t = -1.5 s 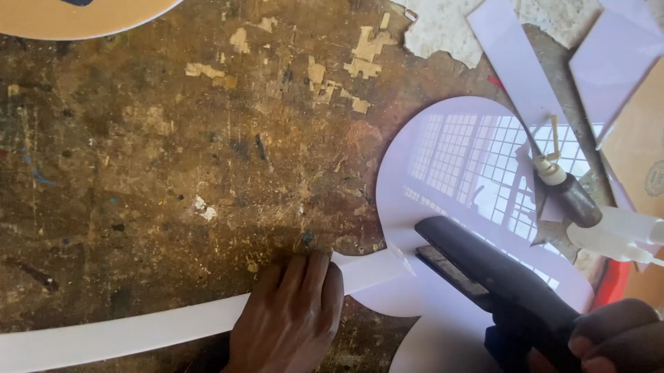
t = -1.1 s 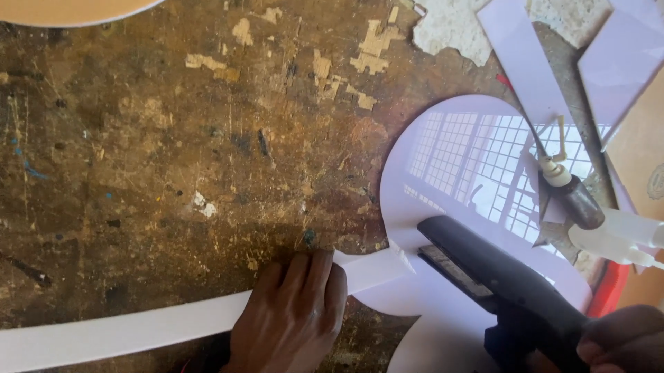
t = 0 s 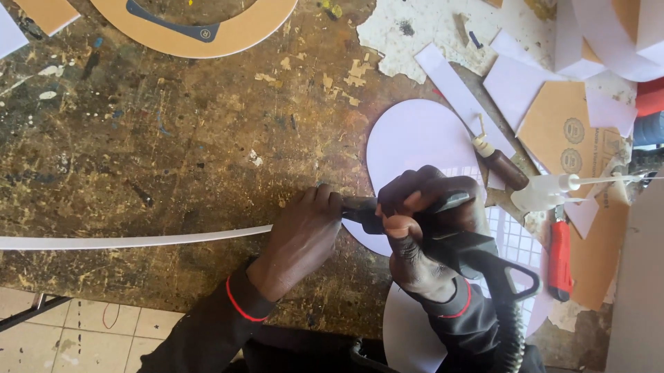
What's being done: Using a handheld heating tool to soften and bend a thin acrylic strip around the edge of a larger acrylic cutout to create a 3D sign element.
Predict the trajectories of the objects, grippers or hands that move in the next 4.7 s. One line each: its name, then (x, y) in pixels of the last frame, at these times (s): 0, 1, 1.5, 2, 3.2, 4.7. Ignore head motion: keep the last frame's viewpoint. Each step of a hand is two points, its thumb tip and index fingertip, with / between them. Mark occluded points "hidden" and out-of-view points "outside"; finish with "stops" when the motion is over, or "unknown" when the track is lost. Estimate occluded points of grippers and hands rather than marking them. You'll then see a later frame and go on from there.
black flat-iron heating tool: (415, 220) (436, 236) (436, 262) (446, 260) (426, 236) (441, 254)
long white acrylic strip: (171, 239) (185, 257) (156, 265) (159, 261) (138, 268) (161, 264)
left hand: (325, 218)/(333, 213) (321, 233)/(331, 218) (318, 225)/(328, 219) (315, 226)/(327, 217) (336, 226)/(329, 223) (322, 232)/(330, 220)
right hand: (394, 218)/(420, 201) (384, 228)/(414, 214) (391, 251)/(422, 240) (398, 259)/(416, 239) (384, 211)/(424, 179) (396, 235)/(409, 212)

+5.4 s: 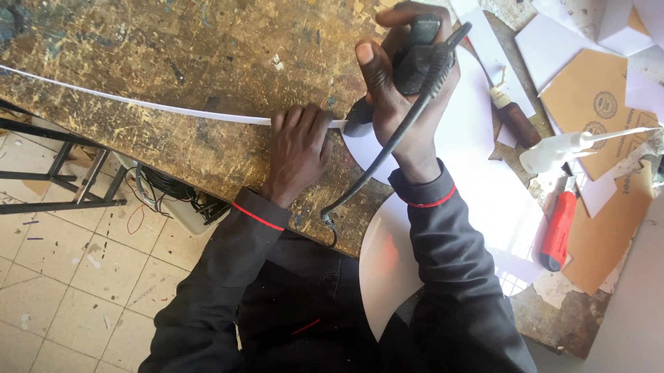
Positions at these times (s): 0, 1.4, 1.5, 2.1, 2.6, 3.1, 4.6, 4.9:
long white acrylic strip: (176, 110) (178, 104) (174, 105) (170, 104) (167, 103) (165, 103) (157, 101) (163, 102)
left hand: (320, 134)/(332, 119) (325, 124)/(330, 115) (325, 124)/(330, 115) (320, 127)/(332, 116) (312, 127)/(325, 116) (324, 122)/(327, 118) (332, 126)/(335, 121) (331, 124)/(334, 121)

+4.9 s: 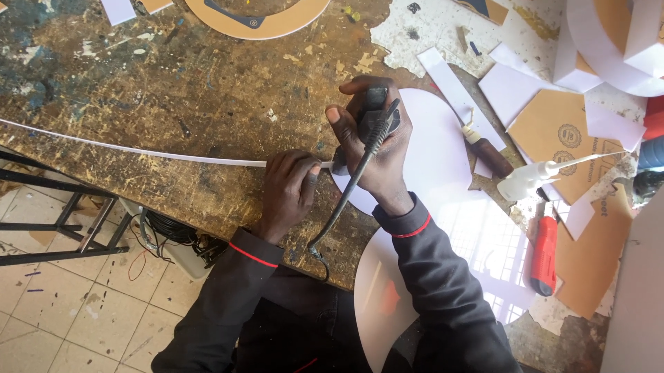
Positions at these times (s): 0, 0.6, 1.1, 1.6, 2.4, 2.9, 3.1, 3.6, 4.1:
long white acrylic strip: (169, 155) (172, 155) (172, 155) (180, 156) (161, 152) (153, 152) (161, 152) (208, 157) (195, 156)
right hand: (332, 105)/(345, 88) (328, 105)/(346, 92) (328, 108)/(345, 90) (329, 109)/(347, 94) (331, 105)/(345, 87) (333, 102)/(350, 88) (335, 103)/(353, 90) (328, 108)/(344, 98) (328, 111)/(341, 100)

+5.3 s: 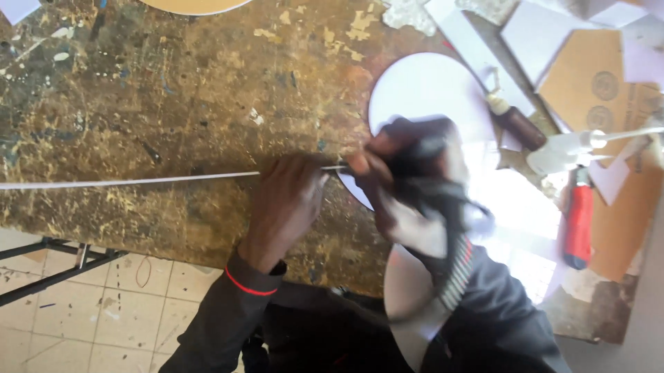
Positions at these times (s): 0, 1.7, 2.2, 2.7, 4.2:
black flat-iron heating tool: (420, 176) hidden hidden (497, 165) (521, 110)
long white acrylic strip: (171, 178) (253, 144) (256, 152) (249, 140) (203, 152)
left hand: (317, 175)/(325, 167) (333, 157)/(333, 156) (334, 165)/(333, 160) (342, 170)/(380, 132) (314, 163)/(323, 157)

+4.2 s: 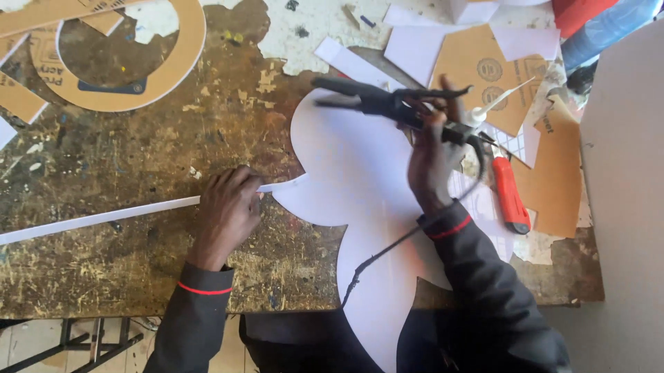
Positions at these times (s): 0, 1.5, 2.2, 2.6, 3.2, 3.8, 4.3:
black flat-iron heating tool: (392, 108) (331, 80) stops
long white acrylic strip: (150, 208) (149, 223) (183, 211) (185, 202) (186, 196) stops
left hand: (254, 196)/(261, 189) (249, 208)/(263, 196) (262, 211)/(263, 202) (257, 196)/(258, 196) (251, 194)/(257, 198) (251, 193)/(254, 200) (251, 189)/(250, 198)
right hand: (441, 110)/(445, 78) (305, 190)/(299, 164) (312, 190)/(314, 171) stops

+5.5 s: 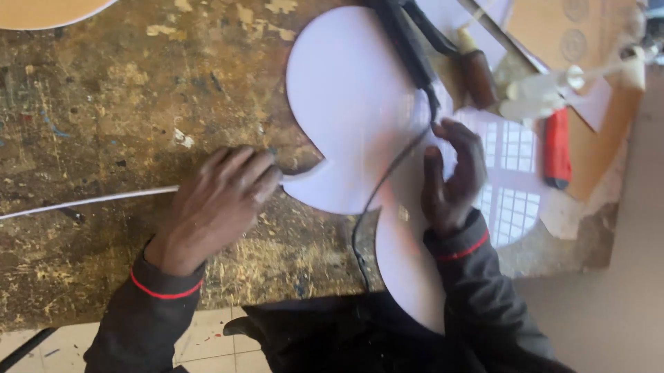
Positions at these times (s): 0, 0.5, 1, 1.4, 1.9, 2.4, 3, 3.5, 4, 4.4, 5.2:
long white acrylic strip: (156, 192) (132, 207) (93, 219) (104, 214) (115, 203) (120, 200) (122, 196) (123, 196) (115, 198) (112, 197) (107, 199)
small translucent glue bottle: (528, 109) (526, 112) (514, 148) (446, 175) (366, 206) (360, 205) (363, 201) (367, 199) (374, 193) (365, 198) (354, 203)
left hand: (267, 184)/(274, 172) (250, 185)/(269, 182) stops
right hand: (437, 148)/(438, 131) (517, 115)/(572, 106) (491, 146)/(527, 133) (365, 229)/(351, 207) (352, 214)/(371, 196) (343, 212)/(358, 195) (346, 205)/(362, 190) (352, 203)/(369, 188) (358, 202)/(378, 183) (348, 205)/(368, 186) (340, 212)/(357, 195)

